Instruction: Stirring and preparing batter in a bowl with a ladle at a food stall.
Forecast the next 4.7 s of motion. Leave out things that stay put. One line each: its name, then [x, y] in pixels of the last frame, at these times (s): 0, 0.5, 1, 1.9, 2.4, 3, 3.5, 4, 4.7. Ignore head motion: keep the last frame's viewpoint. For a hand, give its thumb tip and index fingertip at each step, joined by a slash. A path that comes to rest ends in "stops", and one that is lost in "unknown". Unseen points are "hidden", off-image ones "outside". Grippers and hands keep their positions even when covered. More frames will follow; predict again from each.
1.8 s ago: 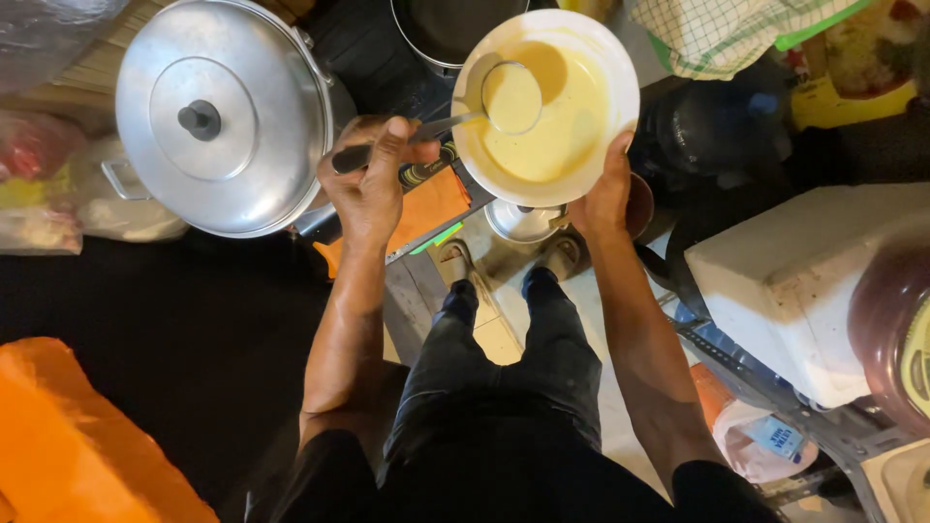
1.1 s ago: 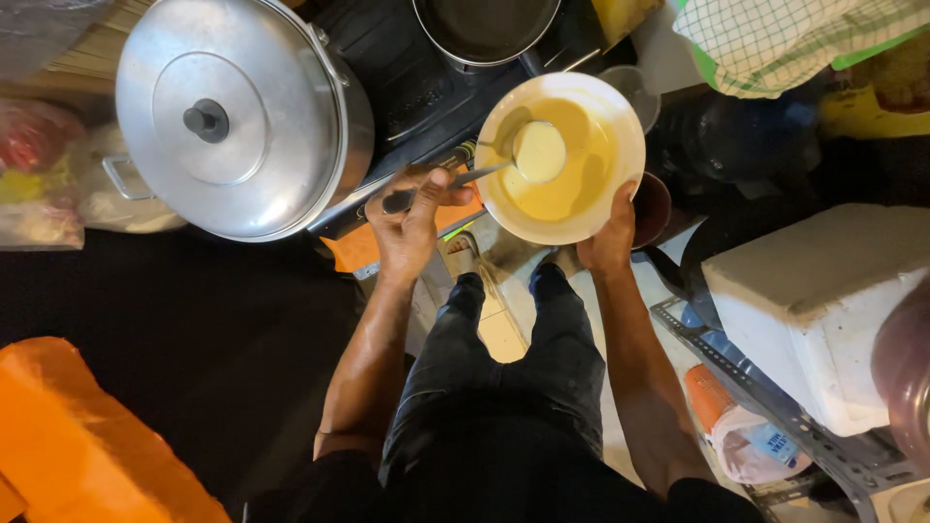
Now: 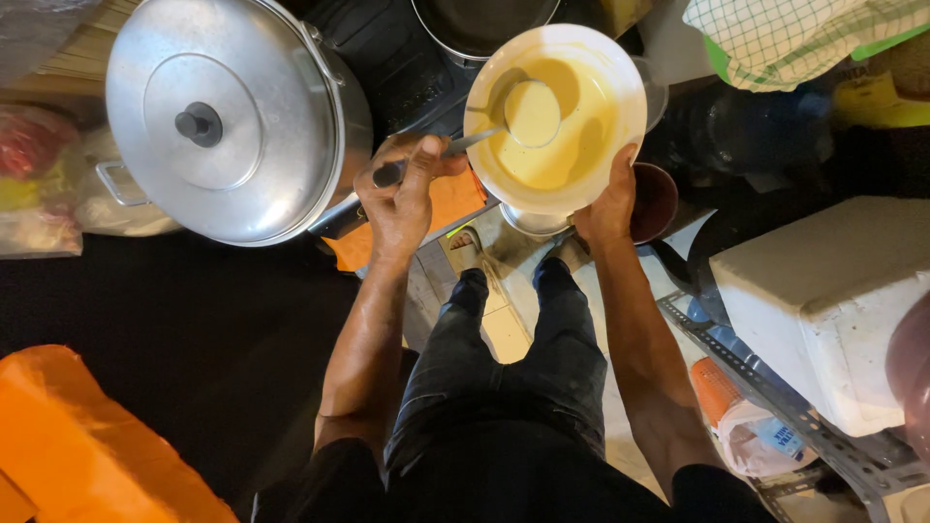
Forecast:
white bowl of batter: [555, 119] [584, 86] [590, 124] [601, 170] [599, 172] [596, 173] [593, 174] [592, 174] [588, 154]
metal ladle: [485, 135] [452, 5] outside outside outside outside outside outside outside
left hand: [435, 143]/[446, 150] [373, 2]/[397, 14] outside outside outside outside outside outside outside
right hand: [632, 148]/[599, 120] [656, 117]/[622, 90] [664, 161]/[634, 133] [677, 211]/[644, 182] [672, 212]/[642, 182] [668, 212]/[641, 184] [668, 212]/[636, 184] [665, 213]/[633, 182] [658, 191]/[629, 164]

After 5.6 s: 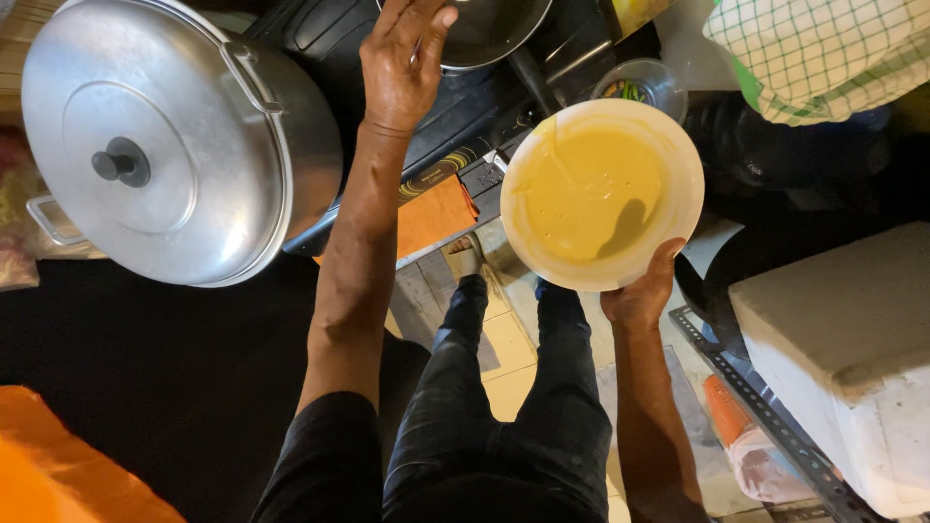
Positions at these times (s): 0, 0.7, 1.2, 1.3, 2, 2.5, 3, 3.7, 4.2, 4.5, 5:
white bowl of batter: [602, 195] [603, 189] [602, 188] [601, 188] [567, 74] [526, 22] [436, 165] outside outside outside outside
metal ladle: [440, 7] [451, 12] [461, 15] [461, 15] [368, 7] [394, 30] [270, 309] outside outside outside outside
left hand: [451, 9]/outside [465, 37]/[456, 16] [476, 51]/[468, 32] [477, 51]/[468, 32] [326, 21]/[347, 11] [352, 143]/[361, 121] [278, 471]/[254, 463] outside outside outside outside
right hand: [680, 242]/[649, 202] [679, 237]/[648, 196] [678, 234]/[647, 195] [679, 234]/[648, 194] [643, 111]/[614, 88] [636, 54]/[590, 17] [586, 208]/[541, 142] outside/[259, 486] outside outside outside

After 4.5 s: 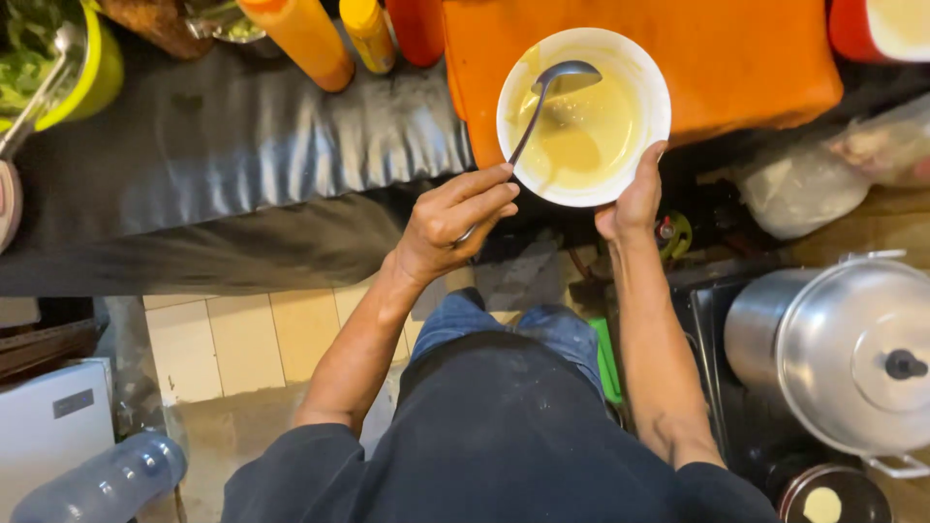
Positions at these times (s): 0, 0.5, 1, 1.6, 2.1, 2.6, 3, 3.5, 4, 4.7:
white bowl of batter: [584, 118] [578, 54] [580, 63] stops
metal ladle: [530, 126] [606, 50] [617, 40] [596, 36] [593, 39] [601, 54] [580, 72] [535, 103] [535, 114] [535, 114]
left hand: [512, 206]/[510, 184] [570, 149]/[570, 126] [571, 147]/[577, 122] [554, 139]/[568, 114] [550, 145]/[565, 119] [542, 158]/[569, 129] [525, 150]/[546, 127] [480, 183]/[473, 162] [547, 228]/[547, 220] [578, 234]/[557, 248]
right hand: [665, 142]/[630, 118] [640, 61]/[620, 55] [661, 62]/[629, 64] [658, 57]/[640, 58] [663, 58]/[637, 64] [661, 60]/[635, 66] [664, 61]/[639, 65] [640, 100]/[624, 86] [609, 214]/[603, 203] [610, 239]/[605, 226]

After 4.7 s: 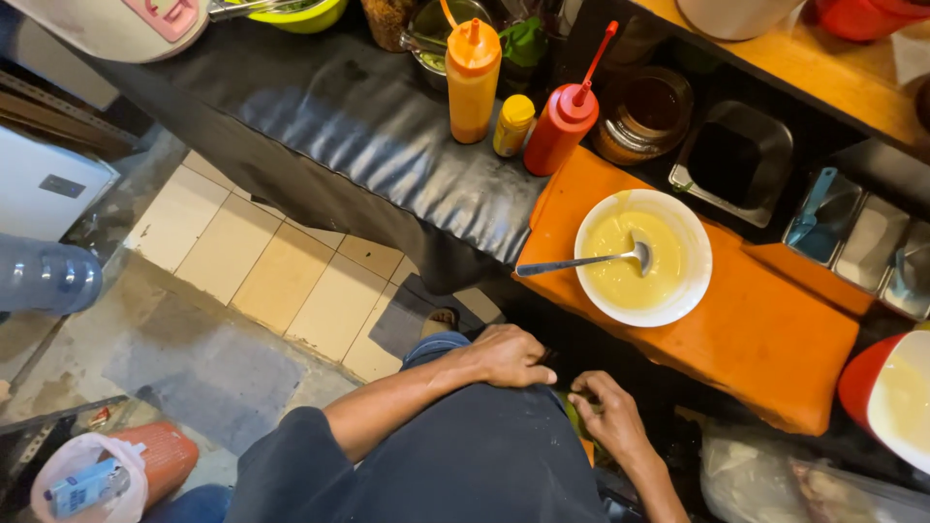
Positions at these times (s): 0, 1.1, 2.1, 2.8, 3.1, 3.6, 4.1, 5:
left hand: [552, 372]/[527, 370] [434, 323]/[428, 324] [369, 381]/[370, 380] [361, 358]/[366, 363] [346, 353]/[350, 358] [359, 382]/[356, 382] [350, 398]/[348, 398] [349, 393]/[347, 395]
right hand: [572, 396]/[575, 383] [486, 424]/[474, 429] [387, 509]/[384, 503] [372, 506]/[367, 503] [374, 496]/[372, 493] [376, 498]/[374, 494] [365, 517]/[363, 517] outside

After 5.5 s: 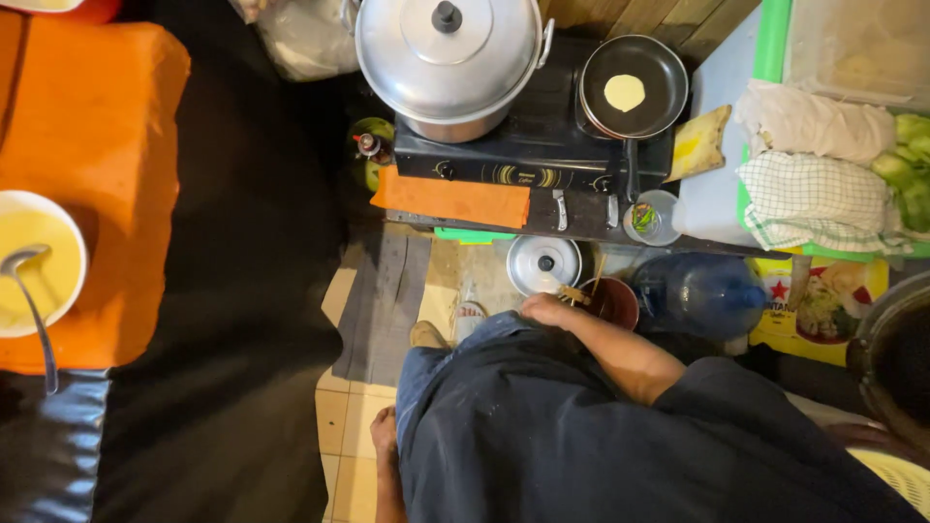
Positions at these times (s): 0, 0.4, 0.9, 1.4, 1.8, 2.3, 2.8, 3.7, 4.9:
metal ladle: [33, 309] [33, 309] [50, 292] outside [32, 303] [0, 305] [25, 317] outside outside
left hand: [391, 400]/[399, 400] [324, 350]/[327, 349] [88, 329]/[54, 333] [13, 322]/outside [81, 337]/[50, 319] [44, 320]/[16, 315] outside/[5, 329] [7, 346]/outside outside
right hand: [523, 316]/[523, 317] [521, 280]/[521, 284] [471, 274]/[473, 276] [171, 240]/[146, 194] [137, 251]/[82, 188] stops

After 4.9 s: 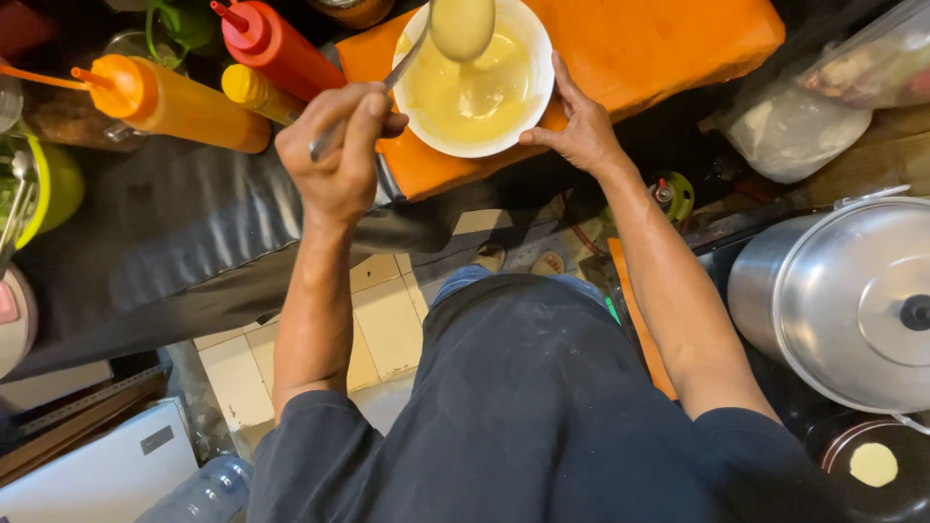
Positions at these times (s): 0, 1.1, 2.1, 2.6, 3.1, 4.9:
metal ladle: [404, 65] [430, 87] [437, 79] [425, 89] [423, 84] hidden
aluminium pot lid with black knob: [891, 308] [891, 308] hidden hidden hidden [836, 312]
black stove knob: [700, 307] [700, 307] [700, 307] hidden hidden [684, 294]
left hand: [373, 98]/[378, 92] [408, 179]/[419, 155] [417, 148]/[416, 136] [408, 149]/[396, 132] [406, 146]/[396, 137] unknown
right hand: [519, 140]/[555, 51] [643, 207]/[667, 181] unknown

